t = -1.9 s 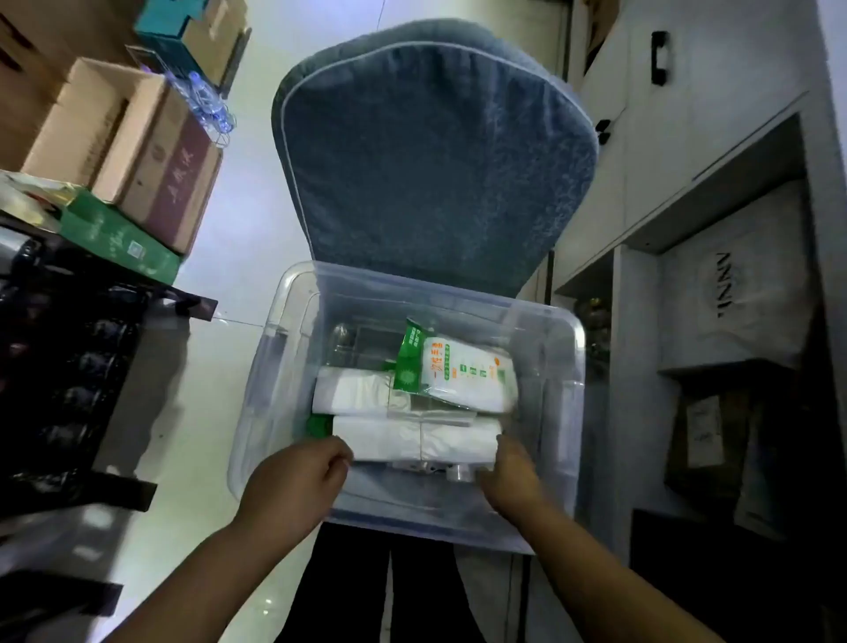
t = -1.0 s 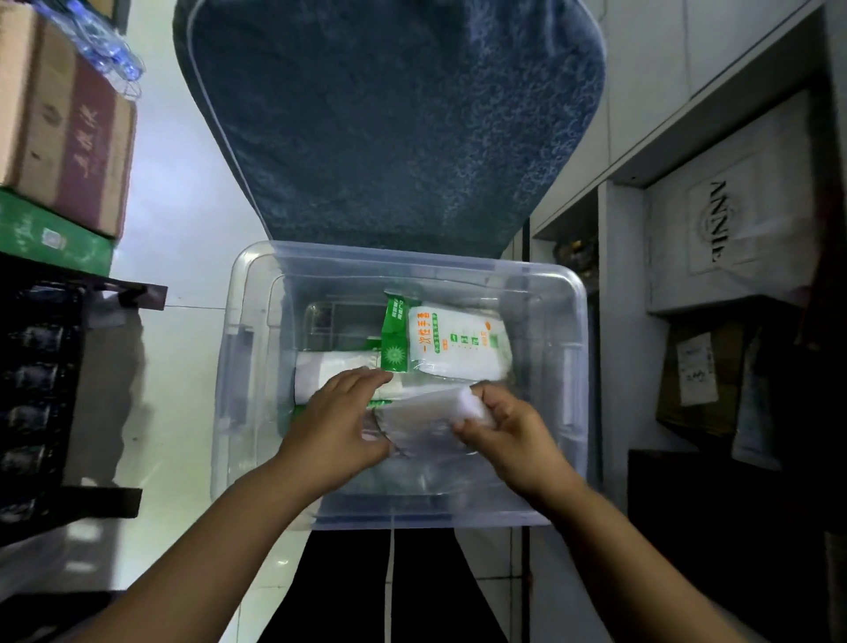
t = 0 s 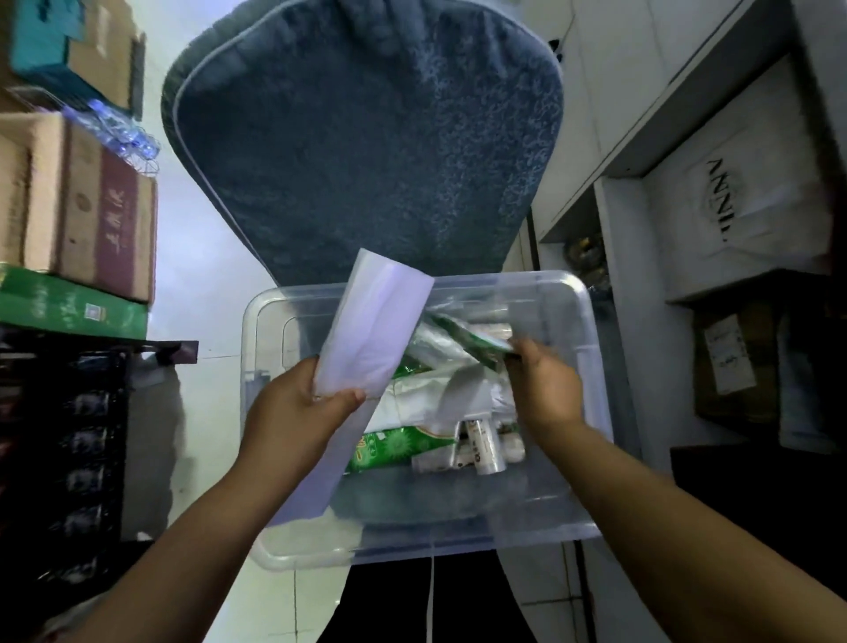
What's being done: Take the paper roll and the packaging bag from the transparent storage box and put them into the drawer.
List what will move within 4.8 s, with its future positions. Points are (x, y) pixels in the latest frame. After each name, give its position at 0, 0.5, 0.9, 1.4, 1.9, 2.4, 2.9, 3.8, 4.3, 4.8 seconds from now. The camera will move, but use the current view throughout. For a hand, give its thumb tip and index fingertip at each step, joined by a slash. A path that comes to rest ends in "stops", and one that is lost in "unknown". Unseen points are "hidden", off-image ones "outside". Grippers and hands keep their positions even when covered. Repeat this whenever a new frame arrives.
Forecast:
white plastic bag bundle: (355, 378) (557, 428) outside hidden outside outside stops
green disposable glove packet: (474, 341) outside hidden hidden hidden hidden hidden hidden hidden hidden
left hand: (359, 384)/(349, 364) (574, 387)/(572, 398) outside unknown
right hand: (518, 357)/(519, 347) outside unknown

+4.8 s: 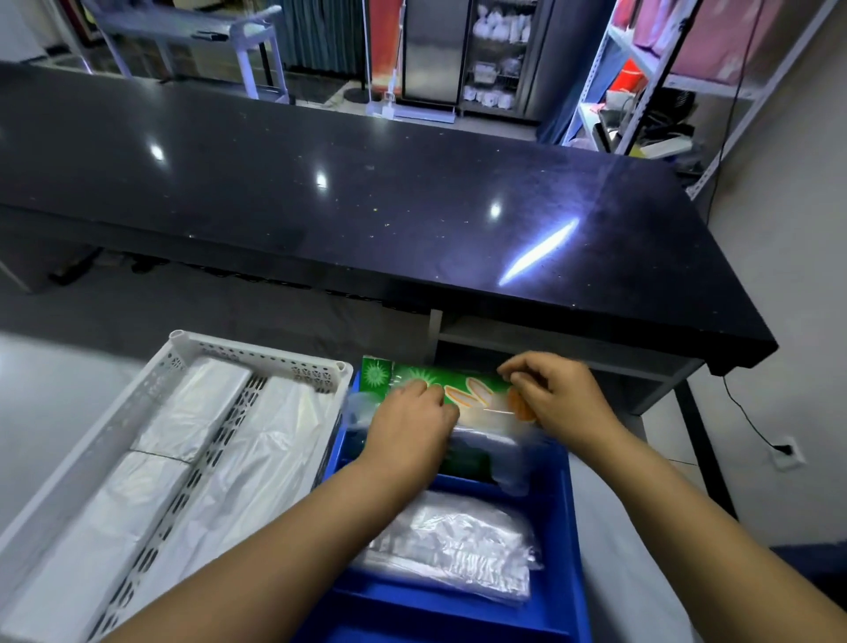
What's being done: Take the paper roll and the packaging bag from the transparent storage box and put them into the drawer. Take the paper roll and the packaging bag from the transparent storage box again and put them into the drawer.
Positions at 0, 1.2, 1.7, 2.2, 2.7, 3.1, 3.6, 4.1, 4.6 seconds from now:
green disposable glove packet: (453, 395) (436, 419) stops
loose clear plastic gloves: (457, 431) outside hidden hidden hidden hidden hidden hidden hidden
left hand: (429, 440)/(435, 427) outside unknown
right hand: (515, 381)/(499, 375) outside outside outside outside outside outside outside outside

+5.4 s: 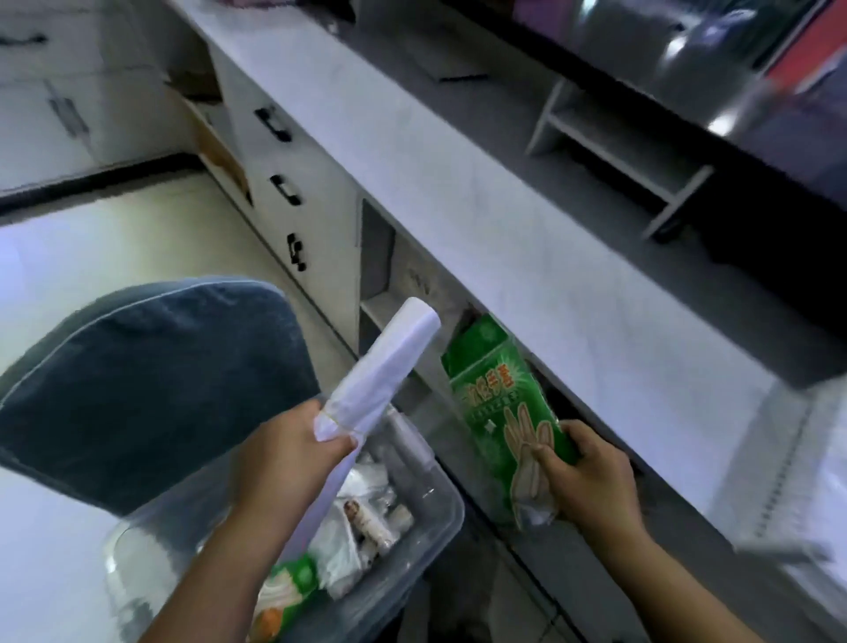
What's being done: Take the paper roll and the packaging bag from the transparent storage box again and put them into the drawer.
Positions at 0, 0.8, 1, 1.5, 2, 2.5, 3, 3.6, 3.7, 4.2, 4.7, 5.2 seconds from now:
white plastic bag bundle: (347, 418) outside outside outside outside outside stops
green disposable glove packet: (507, 418) outside outside outside outside outside outside outside outside outside outside outside
left hand: (365, 430)/(339, 438) outside outside outside outside outside outside outside outside outside outside outside
right hand: (545, 447)/(556, 445) outside outside outside outside outside outside outside outside outside outside outside

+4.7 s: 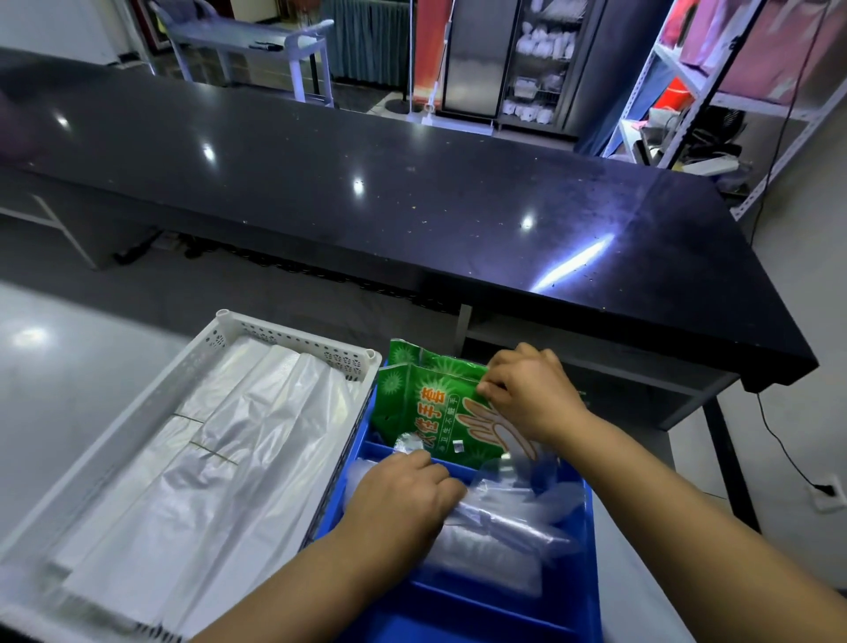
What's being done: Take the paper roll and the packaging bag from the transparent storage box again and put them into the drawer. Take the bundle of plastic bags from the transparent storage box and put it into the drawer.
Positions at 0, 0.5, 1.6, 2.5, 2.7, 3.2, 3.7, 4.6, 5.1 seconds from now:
green disposable glove packet: (457, 418) (470, 430) stops
loose clear plastic gloves: (470, 510) (470, 386) (451, 439) (433, 457) stops
left hand: (421, 532)/(438, 524) (447, 394)/(460, 396) (414, 412)/(443, 391) (347, 433)/(374, 421) (262, 459)/(285, 445) outside unknown
right hand: (475, 378)/(476, 385) (485, 403)/(484, 366) (486, 457)/(476, 438) (490, 437)/(479, 436) (415, 446)/(407, 447) outside outside outside outside

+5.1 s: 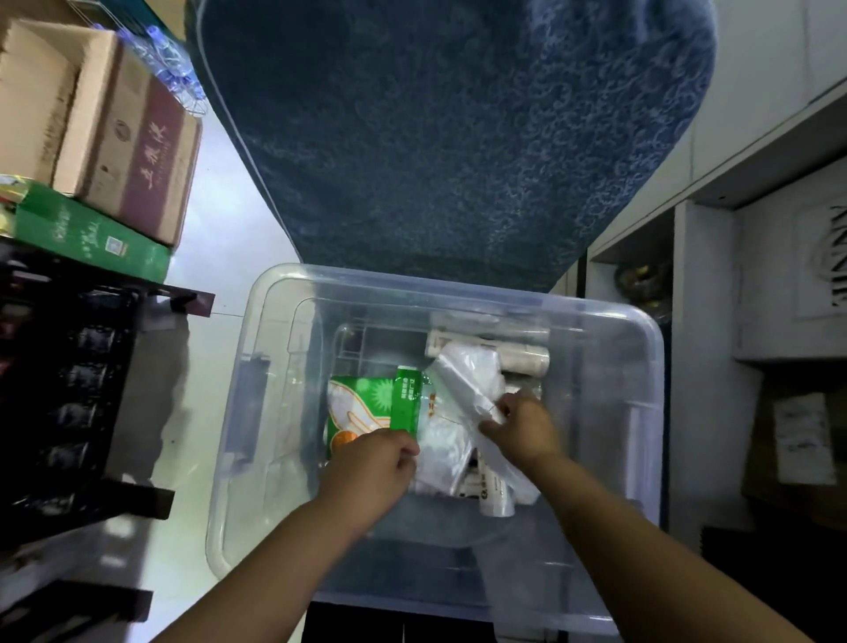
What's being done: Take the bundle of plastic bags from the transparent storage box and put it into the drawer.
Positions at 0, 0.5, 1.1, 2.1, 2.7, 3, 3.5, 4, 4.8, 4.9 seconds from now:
clear plastic bag bundle: (479, 418) (393, 438) (352, 409) (430, 404) outside outside hidden hidden hidden hidden
clear plastic bag bundle: (446, 444) (446, 444) (454, 410) (461, 464) hidden hidden hidden hidden hidden hidden
left hand: (412, 449)/(420, 441) (395, 401)/(391, 399) (341, 371)/(345, 382) (439, 396)/(449, 387) outside unknown
right hand: (480, 422)/(492, 423) (400, 460)/(412, 457) (444, 422)/(472, 430) (454, 458)/(472, 485) outside unknown

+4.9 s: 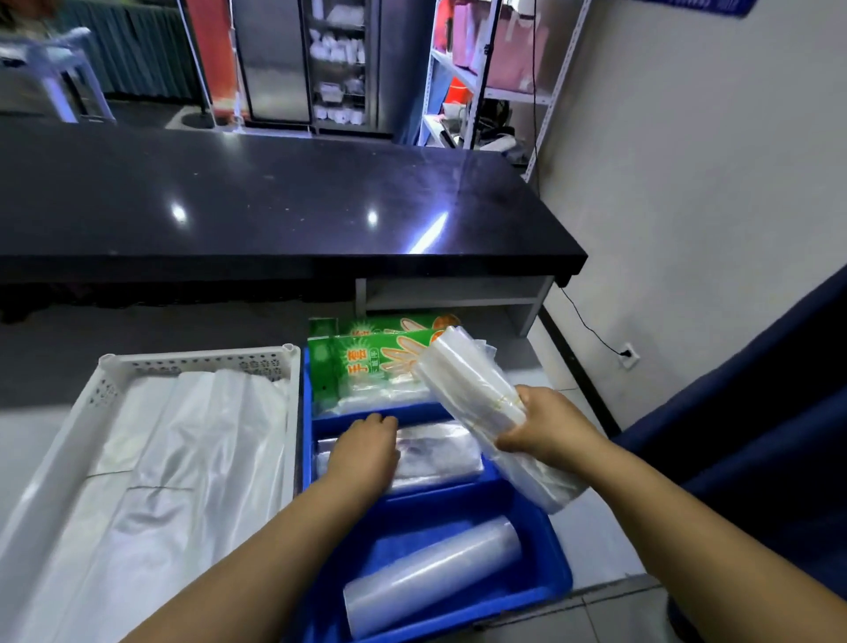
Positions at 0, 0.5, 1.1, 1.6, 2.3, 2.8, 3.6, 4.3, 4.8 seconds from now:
clear plastic bag bundle: (496, 415) (472, 382) (446, 357) (404, 437) (409, 420) (411, 426) (415, 425) (402, 428) (373, 450)
flat stack of clear plastic bags: (413, 457) (410, 459) (415, 469) (416, 479) (417, 471) (411, 478) (395, 475) stops
left hand: (387, 444)/(386, 434) (390, 453)/(389, 430) (410, 461)/(395, 448) (414, 504)/(413, 493) (404, 490)/(401, 453) (393, 473)/(378, 445) (386, 481)/(363, 437) (375, 476)/(347, 437) (286, 555)/(308, 497)
right hand: (491, 445)/(493, 409) (473, 407)/(472, 375) (457, 381)/(446, 359) (430, 451)/(419, 435) (433, 445)/(428, 426) (435, 453)/(427, 434) (450, 442)/(424, 429) (448, 432)/(435, 421) (432, 475)/(416, 445)

